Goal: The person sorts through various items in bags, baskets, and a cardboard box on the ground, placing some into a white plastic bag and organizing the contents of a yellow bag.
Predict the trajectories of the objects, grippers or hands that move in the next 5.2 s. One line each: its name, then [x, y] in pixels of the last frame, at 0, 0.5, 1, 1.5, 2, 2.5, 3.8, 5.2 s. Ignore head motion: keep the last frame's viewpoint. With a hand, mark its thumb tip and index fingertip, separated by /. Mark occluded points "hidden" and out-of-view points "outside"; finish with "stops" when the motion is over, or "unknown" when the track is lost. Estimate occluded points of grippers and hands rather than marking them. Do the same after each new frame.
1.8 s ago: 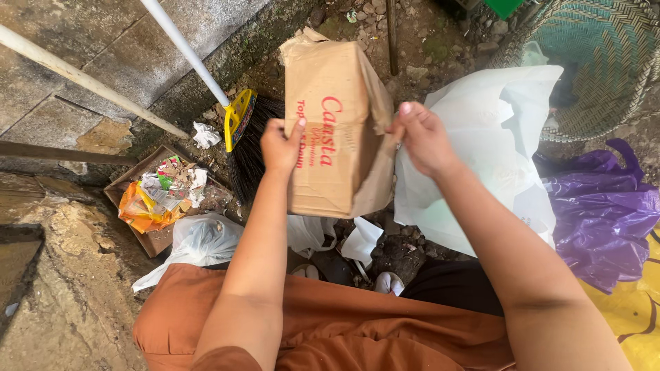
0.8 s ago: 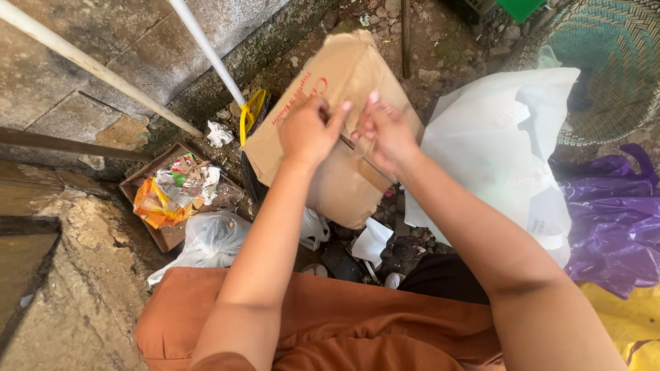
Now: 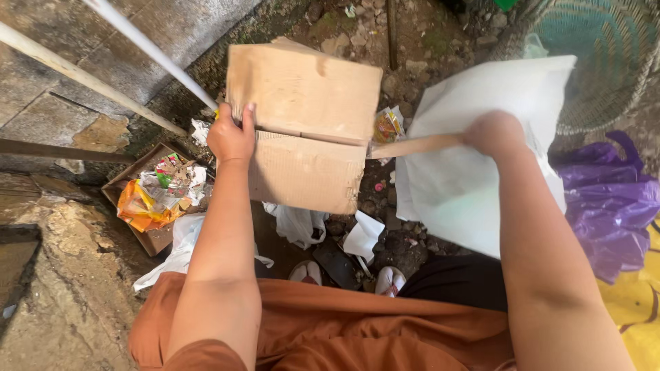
brown cardboard box: [301, 126] [291, 152] [290, 146] [300, 127] [348, 65] [369, 122] [400, 147] [358, 130]
strip of brown packing tape: [418, 145] [446, 126] stops
left hand: [247, 107]/[234, 115] [289, 205]/[299, 181] [303, 197]/[302, 189] [242, 143]/[237, 120] [213, 109]/[224, 92] [354, 201]/[360, 190] [363, 198]/[346, 174] [305, 160]/[321, 180]
right hand: [459, 143]/[474, 130] [350, 172]/[338, 164] [322, 205]/[319, 199] [348, 135]/[346, 135] [427, 101]/[418, 94] [449, 105]/[438, 93] [366, 166]/[367, 142] [361, 120]/[355, 96]

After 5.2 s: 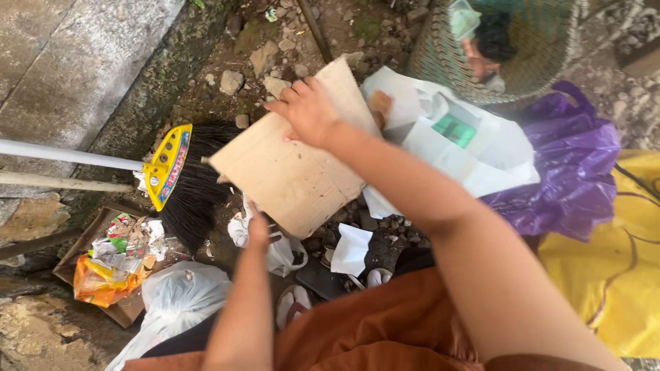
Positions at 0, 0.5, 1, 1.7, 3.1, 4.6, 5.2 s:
brown cardboard box: [299, 155] [289, 155] [288, 145] [305, 145] [291, 185] [312, 152] [370, 70]
purple plastic bag: [562, 170] [562, 170] [562, 170] [584, 183] [242, 150] [168, 168] [190, 180]
left hand: [252, 199]/[277, 212] [297, 189]/[266, 162] [294, 194]/[265, 164] [373, 189]/[354, 144] [249, 180]/[226, 143] [47, 168]/outside [97, 166]/[71, 159]
right hand: [295, 147]/[281, 123] [284, 171]/[280, 142] [293, 178]/[278, 147] [619, 218]/[656, 212] [274, 143]/[258, 119] [312, 189]/[324, 196] [369, 137]/[386, 123]

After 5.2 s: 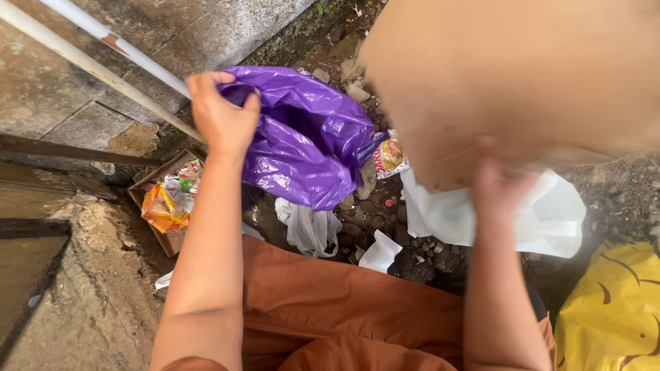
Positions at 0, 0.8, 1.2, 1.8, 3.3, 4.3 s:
brown cardboard box: [510, 82] [413, 134] [514, 112] [419, 124] [365, 168] [393, 149]
purple plastic bag: [299, 134] [293, 175] [316, 110] [288, 146] [307, 134] [333, 133]
left hand: [244, 95]/[231, 81] [292, 84]/[290, 52] [285, 106]/[296, 91] [286, 105]/[290, 66] [284, 74]/[307, 63] [310, 128]/[326, 81]
right hand: [484, 144]/[505, 136] [452, 195]/[468, 178] [503, 178]/[525, 167] [445, 188]/[458, 179] [438, 202]/[431, 191] [447, 195]/[454, 190]

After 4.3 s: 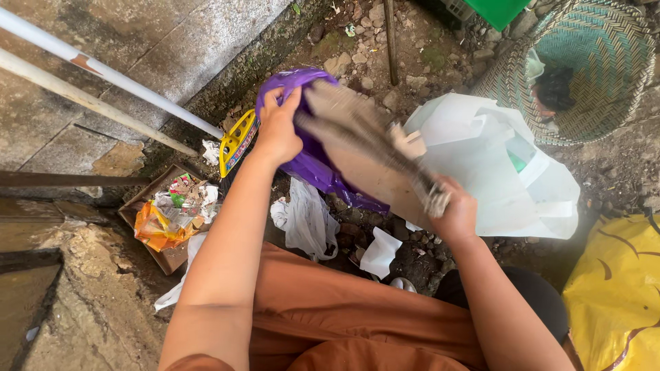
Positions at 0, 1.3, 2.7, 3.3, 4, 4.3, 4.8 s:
brown cardboard box: [371, 149] hidden [363, 128] [368, 127] [372, 101] hidden hidden
strip of brown packing tape: [406, 142] [406, 142] [406, 142] [406, 142] [323, 144] [296, 51] hidden
purple plastic bag: [309, 139] [324, 135] [348, 119] [370, 133] [371, 121] [330, 85] [308, 111]
left hand: [287, 137]/[297, 89] [446, 219]/[447, 219] [279, 110]/[278, 96] [353, 183]/[344, 137] [330, 141]/[324, 129] [335, 40]/[305, 33] [307, 118]/[272, 101]
right hand: [427, 190]/[434, 185] [395, 194]/[392, 180] [381, 132]/[390, 104] [397, 173]/[374, 156] [415, 184]/[404, 168] [380, 33]/[377, 26] [380, 163]/[383, 151]

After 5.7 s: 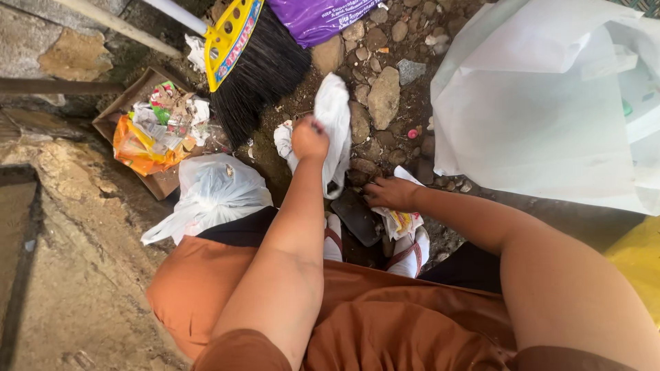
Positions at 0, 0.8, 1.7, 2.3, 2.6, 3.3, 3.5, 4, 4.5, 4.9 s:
small white plastic bag: [332, 129] [317, 118] outside outside [143, 123] stops
yellow and white food wrapper: [400, 218] [371, 111] [120, 137] [192, 131] stops
white piece of paper: [405, 183] [372, 143] hidden hidden hidden hidden hidden hidden hidden hidden
white plastic spoon: hidden hidden hidden hidden hidden [172, 137] [150, 147] [149, 131] [308, 74] [327, 113]
flat dark grey plastic piece: [356, 216] [356, 216] [356, 216] [356, 216] [356, 216] [363, 220] [365, 197] [378, 113] [395, 91] [340, 102]
left hand: [322, 133]/[321, 130] [358, 103]/[356, 64] [126, 158]/[95, 133] [148, 148]/[108, 137] [159, 166]/[134, 155] [185, 143]/[171, 151] [156, 139]/[146, 143] [167, 112]/[155, 120] [275, 93]/[274, 93] [307, 126]/[307, 123]
right hand: [392, 207]/[370, 205] [356, 93]/[361, 58] [376, 227]/[360, 221] [383, 227]/[380, 220] [384, 220]/[374, 209] [382, 213]/[385, 209] [379, 198]/[381, 189] [404, 117]/[400, 113] [401, 111]/[406, 108] [363, 125]/[367, 115]

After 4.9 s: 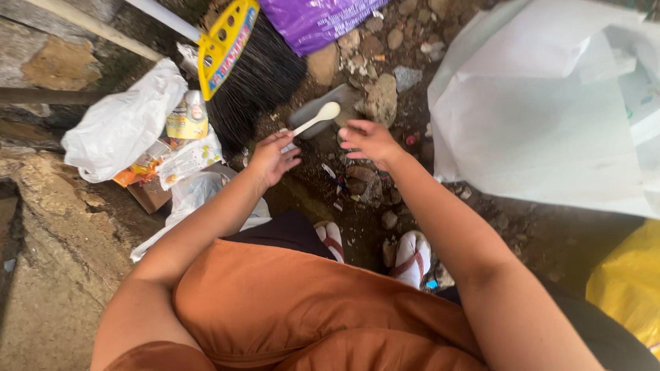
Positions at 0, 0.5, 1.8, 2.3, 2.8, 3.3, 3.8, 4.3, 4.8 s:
white tote bag with green item inside: [547, 108] [547, 108] [547, 108] [547, 108] [509, 105] [510, 105] [463, 86] outside [356, 34]
white plastic spoon: [312, 121] [289, 112] [292, 116] stops
left hand: [291, 134]/[293, 131] [297, 150]/[290, 141] [277, 169]/[301, 139] [344, 155]/[363, 124] [550, 137]/[517, 120] [529, 194]/[585, 118] [472, 115]/[478, 99] outside [380, 44]/outside
right hand: [346, 132]/[351, 123] [349, 157]/[357, 142] [318, 174]/[312, 167] [564, 136]/[591, 117] [543, 213]/[534, 189] outside [639, 127]/[633, 110] [473, 133]/[465, 76] outside

